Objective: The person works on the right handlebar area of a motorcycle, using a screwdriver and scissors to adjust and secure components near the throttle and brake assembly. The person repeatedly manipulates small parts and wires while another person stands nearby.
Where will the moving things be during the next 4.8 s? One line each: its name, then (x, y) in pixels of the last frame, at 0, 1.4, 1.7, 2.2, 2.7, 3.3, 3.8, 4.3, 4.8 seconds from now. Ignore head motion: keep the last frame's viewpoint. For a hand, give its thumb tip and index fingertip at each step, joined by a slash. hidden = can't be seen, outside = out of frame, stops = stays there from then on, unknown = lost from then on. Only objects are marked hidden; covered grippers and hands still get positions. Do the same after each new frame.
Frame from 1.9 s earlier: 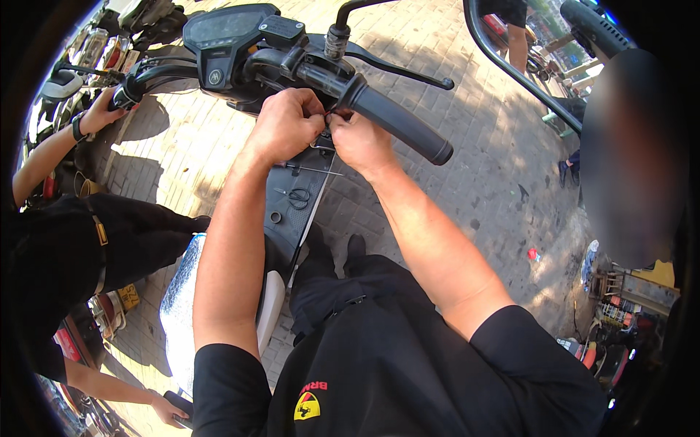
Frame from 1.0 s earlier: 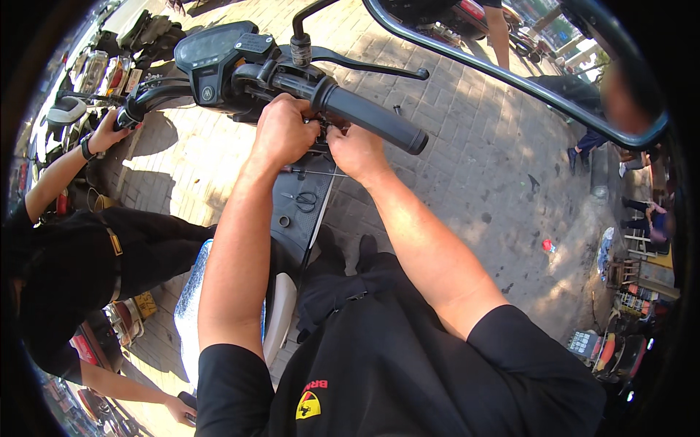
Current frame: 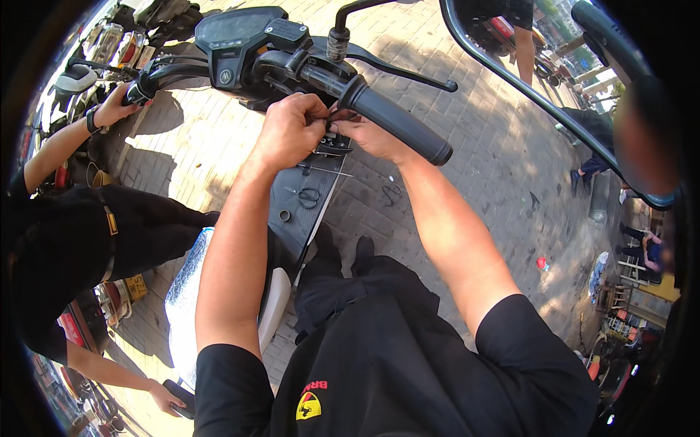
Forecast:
left hand: (318, 123)/(320, 117) (328, 124)/(330, 116) (327, 124)/(325, 115) (331, 123)/(326, 114) (322, 116)/(326, 108) (326, 121)/(331, 112) (336, 123)/(331, 117) (335, 116)/(327, 119) (328, 121)/(326, 113)
right hand: (330, 128)/(325, 118) (339, 122)/(335, 117) (337, 127)/(330, 116) (352, 127)/(347, 115) (341, 123)/(334, 115) (331, 126)/(330, 124) (346, 118)/(344, 114) (331, 127)/(328, 118) (332, 122)/(327, 116)

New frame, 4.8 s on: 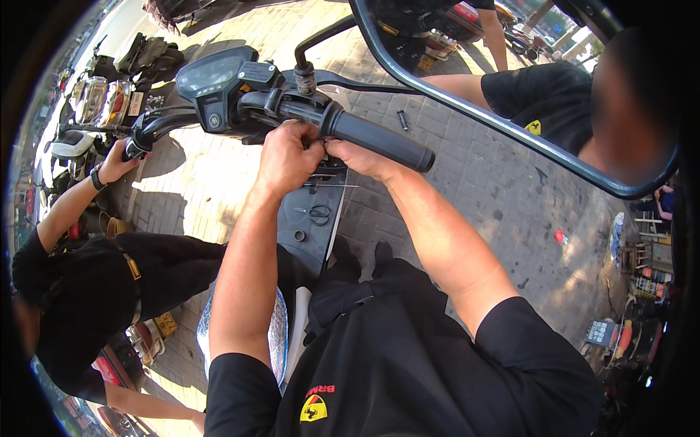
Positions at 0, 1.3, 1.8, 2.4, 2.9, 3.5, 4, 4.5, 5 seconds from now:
left hand: (318, 145)/(315, 137) (316, 152)/(313, 146) (317, 153)/(316, 145) (310, 160)/(306, 152) (309, 159)/(307, 150) (310, 155)/(311, 150) (314, 153)/(316, 148) stops

